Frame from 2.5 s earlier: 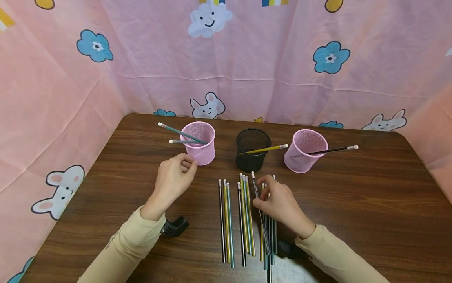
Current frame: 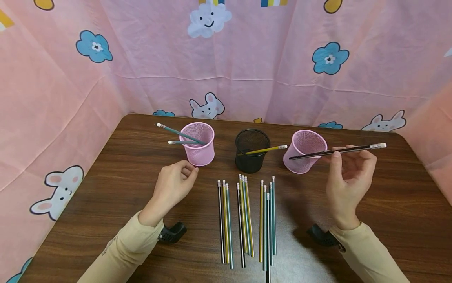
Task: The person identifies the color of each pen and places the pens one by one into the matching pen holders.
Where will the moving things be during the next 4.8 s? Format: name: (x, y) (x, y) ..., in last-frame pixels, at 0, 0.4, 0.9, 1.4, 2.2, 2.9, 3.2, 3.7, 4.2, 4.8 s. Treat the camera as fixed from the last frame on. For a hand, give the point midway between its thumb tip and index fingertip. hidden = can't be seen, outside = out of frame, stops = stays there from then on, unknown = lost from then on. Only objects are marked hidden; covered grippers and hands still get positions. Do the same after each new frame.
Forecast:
black striped pencil: (337, 152) (348, 151) (336, 153) (321, 153) (317, 154) (323, 151) stops
left hand: (190, 171) (190, 172) (189, 172) (190, 173) (192, 175) (202, 178) (207, 181) (213, 190) (215, 198) (218, 199)
right hand: (335, 150) (345, 149) (334, 152) (318, 154) (312, 157) (312, 162) (308, 164) (307, 165) (307, 167) (305, 168)

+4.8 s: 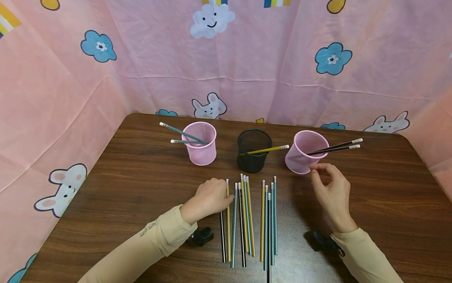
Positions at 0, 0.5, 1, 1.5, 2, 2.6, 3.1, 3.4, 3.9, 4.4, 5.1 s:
yellow striped pencil: (228, 220) (230, 216) (231, 204) (231, 189) (228, 176) (217, 152) (214, 141) (220, 141) (235, 144) (244, 147) (248, 150)
left hand: (219, 198) (220, 195) (225, 182) (222, 165) (215, 155) (197, 141) (195, 134) (200, 134) (214, 136) (226, 141) (234, 148)

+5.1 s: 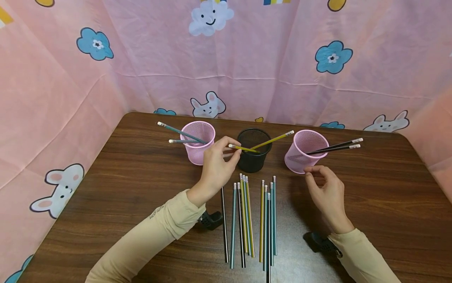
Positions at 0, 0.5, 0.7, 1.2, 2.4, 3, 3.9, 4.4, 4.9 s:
black striped pencil: (268, 238) (268, 238) (268, 238) (268, 238) (268, 238) (268, 238) (276, 239) (275, 226) (275, 215)
left hand: (233, 148) (225, 156) (221, 161) (215, 177) (208, 192) (208, 193) unknown
right hand: (300, 171) (299, 172) (299, 172) (290, 177) (266, 201) (262, 208) (262, 213) (264, 201) (266, 189)

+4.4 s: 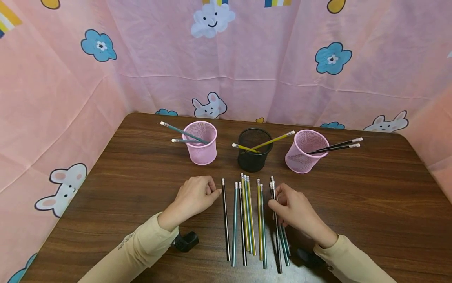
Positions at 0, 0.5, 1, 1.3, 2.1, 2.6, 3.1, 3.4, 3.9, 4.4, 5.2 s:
black striped pencil: (276, 225) (276, 214) (290, 193) (294, 187) (319, 169) (343, 163) (352, 159) (350, 157) (335, 155) (325, 154) (319, 154)
right hand: (265, 200) (268, 188) (288, 174) (295, 170) (326, 160) (352, 158) (358, 155) (351, 152) (334, 150) (323, 149) (320, 153)

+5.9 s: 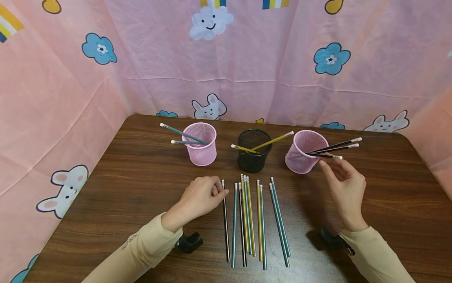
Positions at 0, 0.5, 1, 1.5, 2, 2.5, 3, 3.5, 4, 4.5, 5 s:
teal striped pencil: (234, 225) (234, 225) (234, 225) (234, 225) (234, 225) (234, 225) (237, 224) (240, 214) (232, 201) (225, 189) (218, 173)
left hand: (217, 193) (220, 193) (223, 193) (227, 193) (228, 195) (227, 203) (231, 203) (232, 191) (224, 182) (216, 170) (206, 158)
right hand: (315, 161) (308, 166) (303, 171) (301, 175) (300, 176) (299, 177) stops

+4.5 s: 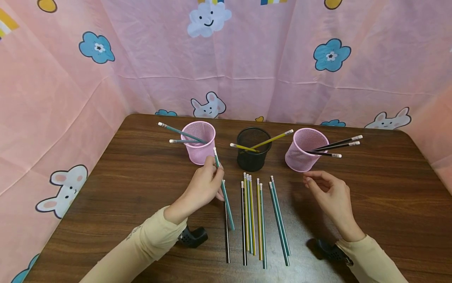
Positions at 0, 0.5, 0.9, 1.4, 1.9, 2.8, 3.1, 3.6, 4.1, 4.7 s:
teal striped pencil: (224, 189) (217, 172) (207, 161) (197, 150) (185, 140) (193, 140) (196, 141) stops
left hand: (215, 169) (205, 157) (193, 148) (181, 140) (170, 134) (180, 137) (185, 140) (188, 142) (187, 146) (186, 157)

